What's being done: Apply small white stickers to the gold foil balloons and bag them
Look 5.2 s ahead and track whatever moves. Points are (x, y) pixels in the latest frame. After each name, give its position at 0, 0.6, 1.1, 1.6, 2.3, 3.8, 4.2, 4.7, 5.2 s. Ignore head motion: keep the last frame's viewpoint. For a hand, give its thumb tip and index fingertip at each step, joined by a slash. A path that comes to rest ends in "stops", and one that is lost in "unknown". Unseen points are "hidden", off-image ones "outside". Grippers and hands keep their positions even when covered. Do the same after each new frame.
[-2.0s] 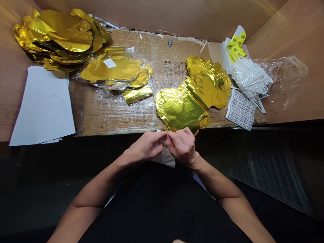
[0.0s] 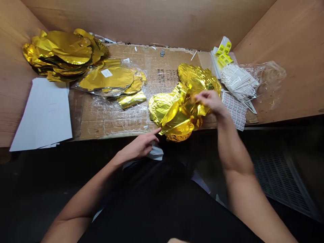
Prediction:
nearly empty white sticker backing sheet: (154, 151) (154, 149) (154, 147) (150, 149) (153, 149) (146, 148) (149, 150) (145, 160) (146, 161)
gold foil balloon: (186, 108) (199, 88) (199, 88) (199, 88) (199, 88) hidden hidden hidden hidden
gold foil balloon: hidden (174, 110) (174, 110) (174, 110) (173, 111) hidden (200, 87) stops
left hand: (148, 147)/(159, 146) (150, 145)/(150, 124) (158, 145)/(159, 144) (154, 148)/(154, 147) (152, 154)/(167, 140) (148, 147)/(158, 136) (149, 146)/(158, 138) (152, 153)/(159, 149) (152, 153)/(156, 149)
right hand: (195, 97)/(198, 103) (167, 139)/(170, 130) (168, 135)/(167, 135) (164, 137)/(166, 142) (165, 137)/(163, 135) unknown

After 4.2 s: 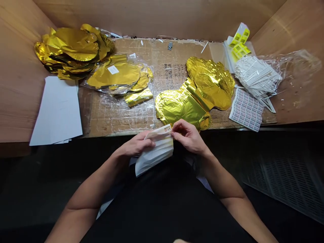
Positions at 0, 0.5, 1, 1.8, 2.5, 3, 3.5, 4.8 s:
nearly empty white sticker backing sheet: (155, 150) (151, 159) (152, 161) (159, 151) (146, 143) (138, 148) hidden hidden
gold foil balloon: (181, 108) (181, 108) (181, 108) (180, 110) (181, 109) (181, 110) (178, 115) (207, 72)
left hand: (155, 145)/(164, 137) (158, 153)/(165, 149) (158, 152)/(162, 149) (158, 155)/(174, 145) (156, 142)/(167, 130) (133, 150)/(139, 150) unknown
right hand: (170, 134)/(171, 130) (171, 137)/(174, 142) (169, 138)/(173, 142) (176, 135)/(173, 134) (170, 125)/(174, 131) (173, 124)/(177, 126) (179, 114)/(184, 120) (195, 106)/(202, 96)

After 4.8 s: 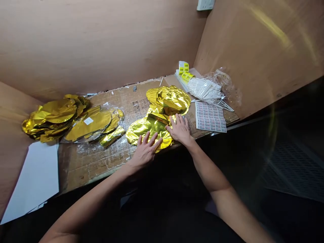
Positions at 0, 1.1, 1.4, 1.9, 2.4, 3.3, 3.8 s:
full sheet of small CE stickers: (211, 117) (211, 120) (198, 147) (183, 149) (154, 160) (149, 164) (143, 172)
left hand: (152, 150)/(162, 138) (197, 128)/(195, 125) (207, 151)/(213, 124) (180, 148)/(175, 132) (149, 162)/(147, 151) (135, 150)/(135, 159) (132, 145)/(127, 156)
right hand: (167, 127)/(171, 117) (227, 127)/(221, 134) (214, 150)/(213, 157) (185, 155)/(187, 141) (157, 163)/(152, 154) (146, 154)/(142, 152) (143, 151)/(141, 152)

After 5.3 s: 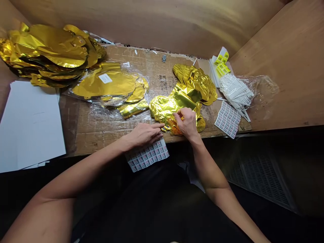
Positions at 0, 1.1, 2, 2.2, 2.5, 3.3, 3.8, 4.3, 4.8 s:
full sheet of small CE stickers: (147, 153) (156, 147) (163, 142) (162, 149) (154, 154) (154, 155) (155, 154) (158, 152) (162, 143)
gold foil balloon: (176, 112) (200, 85) (200, 85) (200, 85) (200, 85) (200, 85) (200, 85) (200, 85) hidden
gold foil balloon: hidden (178, 109) (178, 109) (178, 109) (178, 110) (176, 110) (178, 112) (186, 102) (201, 85)
left hand: (161, 134)/(154, 137) (156, 125)/(158, 125) (157, 123)/(151, 131) (157, 122)/(151, 132) (161, 136)/(157, 139) (166, 138)/(162, 139) (164, 137)/(160, 140) (164, 135)/(163, 136) (169, 133)/(167, 135)
right hand: (173, 114)/(175, 117) (180, 116)/(178, 115) (172, 129)/(167, 130) (173, 132)/(169, 133) (179, 117)/(179, 120) (173, 112)/(177, 112) (186, 102)/(188, 106) (179, 109)/(179, 100) (203, 90)/(212, 84)

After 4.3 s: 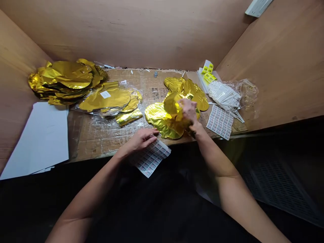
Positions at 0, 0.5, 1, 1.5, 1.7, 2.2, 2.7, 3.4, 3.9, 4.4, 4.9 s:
full sheet of small CE stickers: (151, 157) (155, 148) (155, 152) (152, 150) (153, 149) (152, 150) (153, 155) (153, 159) (150, 171) (151, 169) (152, 167)
gold foil balloon: (177, 109) (189, 93) stops
gold foil balloon: (161, 122) (161, 122) (161, 122) (161, 122) (161, 122) (161, 122) (161, 122) (161, 122) (162, 121) (165, 121) (168, 121)
left hand: (155, 139)/(156, 141) (160, 138)/(159, 140) (154, 131)/(151, 140) (153, 136)/(154, 139) (151, 137)/(152, 142) (150, 136)/(147, 146) (148, 137)/(146, 146) (146, 139)/(143, 149) (158, 153)/(157, 154) (157, 152)/(158, 153) (157, 150)/(155, 153)
right hand: (169, 116)/(169, 107) (189, 97)/(196, 91) (161, 137)/(158, 135) (157, 139)/(156, 140) (156, 139)/(157, 140) (156, 139)/(154, 142) (156, 145)/(153, 145) (155, 148)/(150, 147) (166, 134)/(167, 136) (168, 135)/(171, 134) (171, 123)/(176, 127)

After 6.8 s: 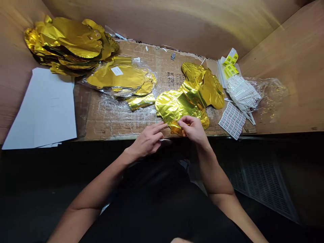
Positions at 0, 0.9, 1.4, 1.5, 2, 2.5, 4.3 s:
full sheet of small CE stickers: (161, 142) (159, 142) (160, 144) (161, 142) (163, 143) (184, 138) (238, 113)
gold foil balloon: (180, 109) (181, 107) (188, 100) (203, 91) (210, 92) (210, 92) (203, 101)
left hand: (160, 139)/(162, 141) (153, 142)/(159, 143) (161, 138)/(165, 138) (161, 137)/(165, 138) (157, 146)/(158, 146) (188, 116)/(181, 116) (198, 95)/(192, 93)
right hand: (174, 122)/(177, 127) (171, 121)/(175, 123) (198, 97)/(200, 100) (218, 84)/(215, 87) (169, 132)/(173, 123) (204, 139)/(192, 129) (204, 105)/(209, 101)

